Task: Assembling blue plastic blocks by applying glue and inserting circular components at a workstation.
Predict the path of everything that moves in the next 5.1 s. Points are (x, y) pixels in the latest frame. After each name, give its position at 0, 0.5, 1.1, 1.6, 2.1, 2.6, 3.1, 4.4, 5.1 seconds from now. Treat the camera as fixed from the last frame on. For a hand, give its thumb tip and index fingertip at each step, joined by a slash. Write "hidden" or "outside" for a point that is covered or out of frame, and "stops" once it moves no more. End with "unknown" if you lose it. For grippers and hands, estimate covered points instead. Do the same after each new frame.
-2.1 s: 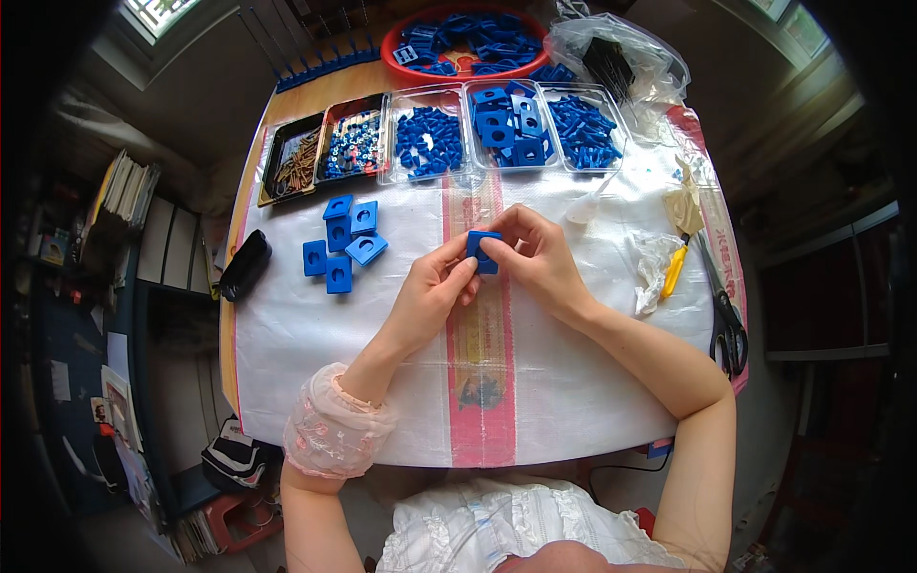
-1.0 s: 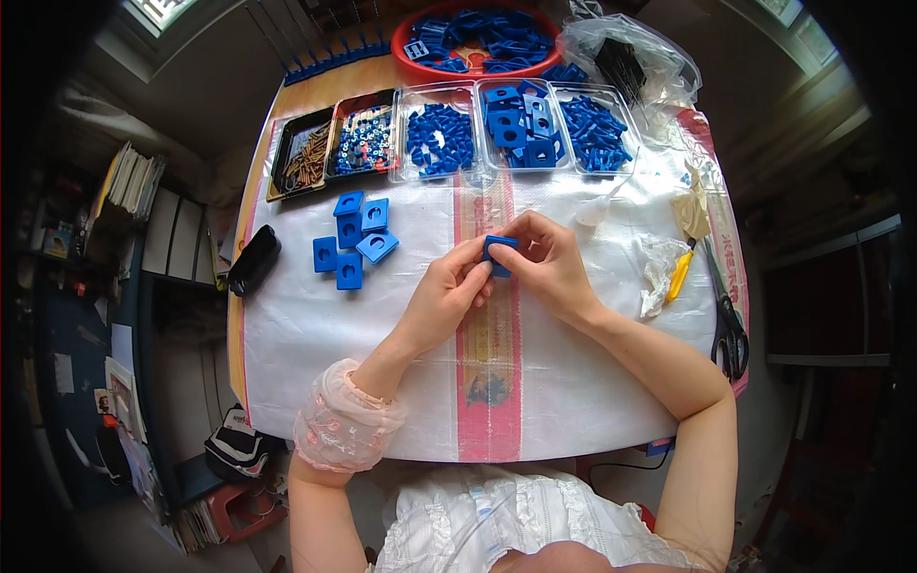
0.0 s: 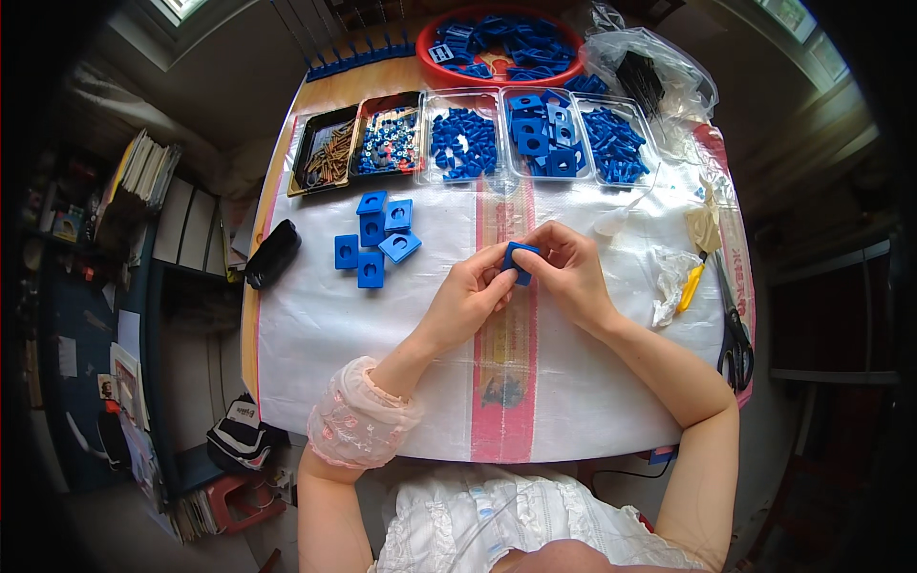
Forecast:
left hand: (516, 275)/(527, 249) (515, 274)/(528, 250) (411, 234)/(401, 213) (357, 239)/(329, 237) (333, 239)/(325, 235) (319, 243)/(320, 235) (386, 271)/(359, 266) (346, 268)/(343, 280) (407, 260)/(394, 238)

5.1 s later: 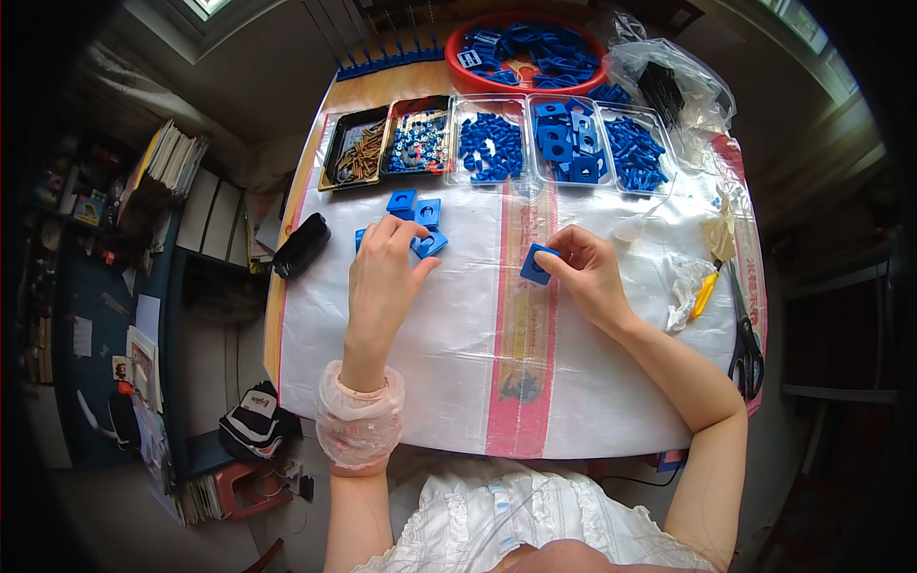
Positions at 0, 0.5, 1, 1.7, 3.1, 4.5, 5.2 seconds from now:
blue square plastic block: (401, 201) (401, 201) (401, 201) (401, 201) (402, 196) (415, 206) (419, 207)
left hand: (432, 257)/(421, 235) (425, 253)/(417, 235) (421, 245)/(409, 238) (440, 215)/(419, 201) (409, 196)/(397, 179) (403, 195)/(410, 180) (398, 197)/(397, 184)

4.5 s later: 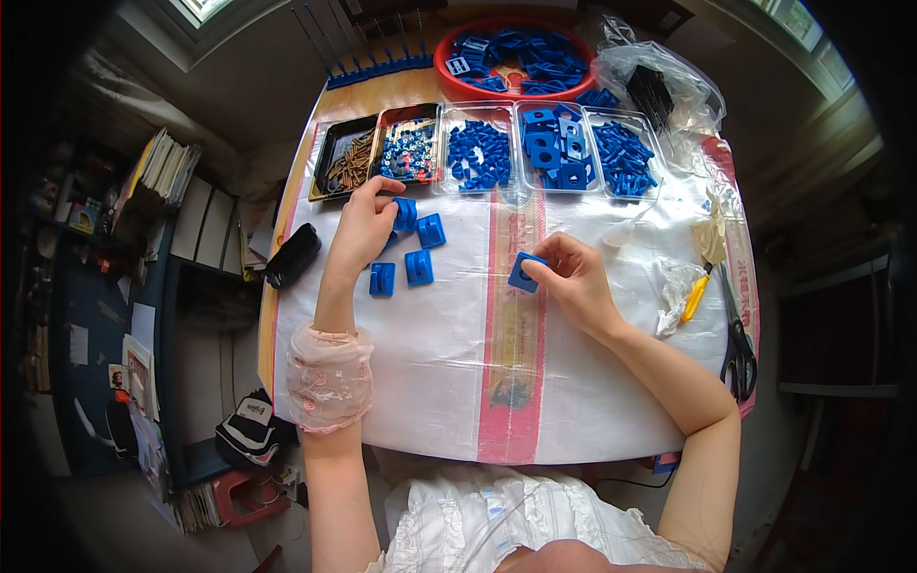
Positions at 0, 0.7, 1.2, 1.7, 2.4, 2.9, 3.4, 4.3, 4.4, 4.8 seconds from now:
blue square plastic block: (430, 231) (430, 231) (430, 231) (430, 231) (443, 238) stops
blue square plastic block: (390, 239) (390, 239) (380, 233) (392, 237) (392, 240) (392, 242) (409, 239) stops
blue square plastic block: (404, 215) (408, 217) (408, 217) (408, 217) (423, 230) (429, 223) stops
left hand: (392, 205)/(400, 189) (387, 207)/(387, 194) (381, 236)/(370, 216) (372, 235)/(378, 223) (409, 225)/(414, 201) (375, 239)/(356, 215) (426, 246)/(415, 212) (523, 278)/(528, 265) stops

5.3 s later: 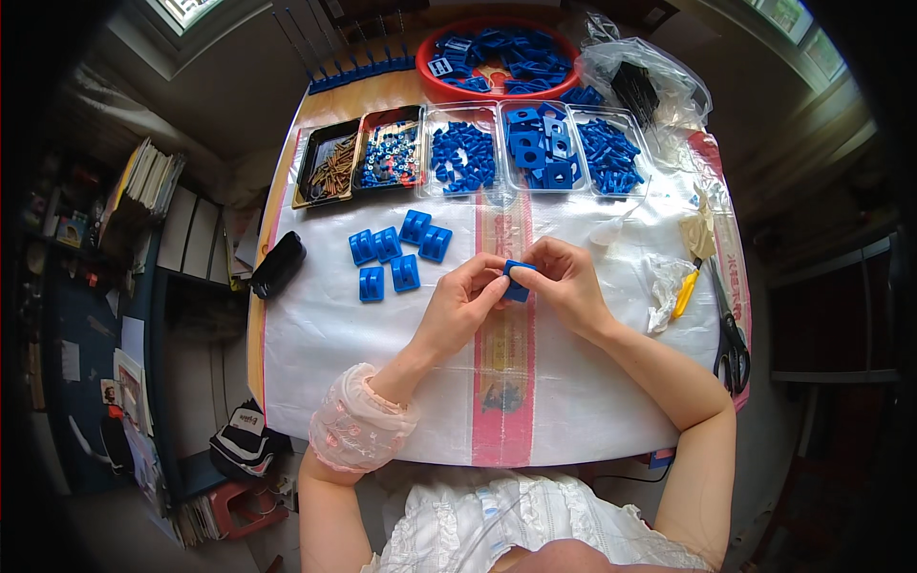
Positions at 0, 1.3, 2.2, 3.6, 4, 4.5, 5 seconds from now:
left hand: (507, 279)/(515, 271) (292, 157)/(274, 155) (319, 153)/(304, 146) (316, 158)/(301, 152) (284, 147)/(273, 142) (421, 266)/(429, 245) (507, 288)/(509, 259)

